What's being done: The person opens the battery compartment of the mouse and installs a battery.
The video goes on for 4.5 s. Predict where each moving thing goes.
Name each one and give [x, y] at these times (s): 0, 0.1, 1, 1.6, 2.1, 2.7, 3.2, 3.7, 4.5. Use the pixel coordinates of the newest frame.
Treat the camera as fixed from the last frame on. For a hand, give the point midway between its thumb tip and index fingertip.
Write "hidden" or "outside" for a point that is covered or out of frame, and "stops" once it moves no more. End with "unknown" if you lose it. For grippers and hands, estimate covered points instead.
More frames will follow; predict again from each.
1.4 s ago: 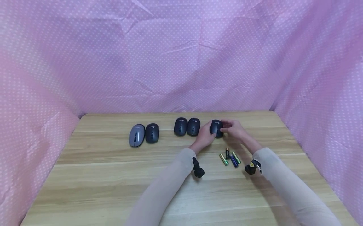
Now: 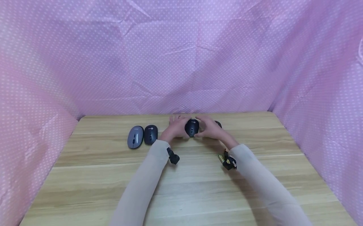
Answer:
black wireless mouse: [192, 127] [192, 127] [196, 119] [191, 109] [184, 114] [187, 112] [188, 112] [187, 112] [168, 107]
left hand: [189, 128] [189, 128] [193, 119] [190, 109] [181, 107] [183, 106] [184, 106] [183, 105] [160, 99]
right hand: [194, 127] [193, 128] [197, 119] [194, 109] [188, 112] [184, 116] [185, 116] [185, 116] [185, 126]

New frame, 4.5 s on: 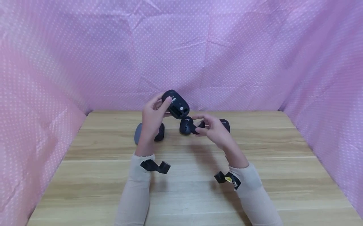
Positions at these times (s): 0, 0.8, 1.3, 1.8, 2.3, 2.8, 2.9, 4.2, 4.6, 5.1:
black wireless mouse: [176, 104] [171, 104] [172, 104] [170, 103] [170, 103] [169, 103] [169, 103] [173, 105] stops
black battery cover: [197, 128] [202, 158] stops
green and gold battery: hidden [244, 159] [244, 159] [244, 159] [244, 159] [243, 159] [244, 160] [244, 160] [245, 159] [238, 144]
left hand: [168, 96] [163, 95] [164, 95] [161, 94] [161, 94] [160, 95] [160, 95] [165, 97] stops
right hand: [193, 124] [200, 155] [200, 157] [216, 145] [235, 148] [241, 155] [241, 155] [239, 155] [240, 155] [240, 141]

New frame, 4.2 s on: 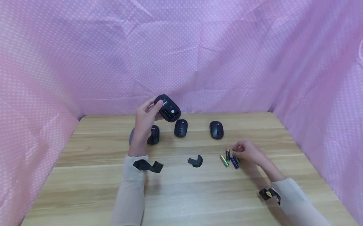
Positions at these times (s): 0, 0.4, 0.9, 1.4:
green and gold battery: [238, 159] [238, 158] [231, 144] [203, 122]
left hand: [159, 100] [161, 101] [162, 101] [167, 102]
right hand: [233, 155] [233, 155] [233, 141] [209, 122]

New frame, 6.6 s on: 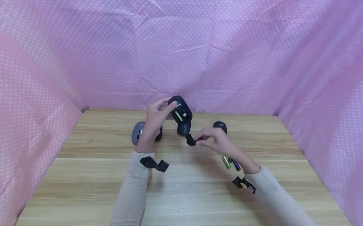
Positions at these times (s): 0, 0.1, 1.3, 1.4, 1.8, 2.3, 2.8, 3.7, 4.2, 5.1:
black wireless mouse: [180, 110] [181, 110] [184, 108] [184, 108] [186, 108] [185, 108] [186, 109] [189, 115] [196, 113] [203, 114]
black battery cover: [191, 140] [190, 132] [187, 120] [187, 120] [188, 117] [188, 117] [189, 117] [190, 124] hidden hidden
left hand: [174, 101] [176, 102] [176, 99] [177, 99] [179, 100] [178, 99] [179, 99] [184, 105] [191, 109] [197, 110]
right hand: [194, 143] [193, 136] [191, 115] [191, 115] [193, 114] [193, 112] [193, 112] [192, 118] [199, 113] [208, 110]

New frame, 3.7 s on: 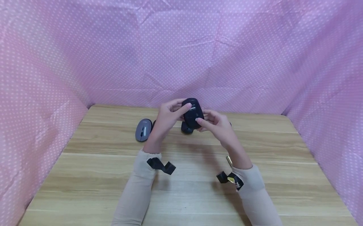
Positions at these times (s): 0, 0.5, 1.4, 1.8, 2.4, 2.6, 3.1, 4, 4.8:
black wireless mouse: [193, 114] [201, 111] [208, 113] [215, 120] [214, 128] stops
left hand: [188, 103] [195, 108] [202, 108] [209, 115] [209, 123] [208, 123] [208, 124] [187, 112] [184, 124]
right hand: [196, 116] [204, 112] [213, 108] [217, 116] [215, 125] [216, 124] [213, 126] [202, 117] [190, 123]

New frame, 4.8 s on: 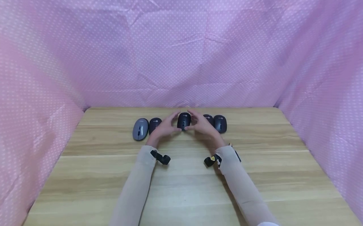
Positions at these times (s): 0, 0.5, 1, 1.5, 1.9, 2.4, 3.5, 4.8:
black wireless mouse: [184, 121] [183, 121] [183, 121] [182, 114] [181, 109] [180, 107] [186, 106] [177, 102]
left hand: [179, 120] [180, 122] [180, 121] [178, 113] [177, 106] [176, 103] [181, 101] [171, 97]
right hand: [185, 119] [185, 121] [186, 121] [184, 112] [183, 109] [184, 106] [184, 107] [182, 113]

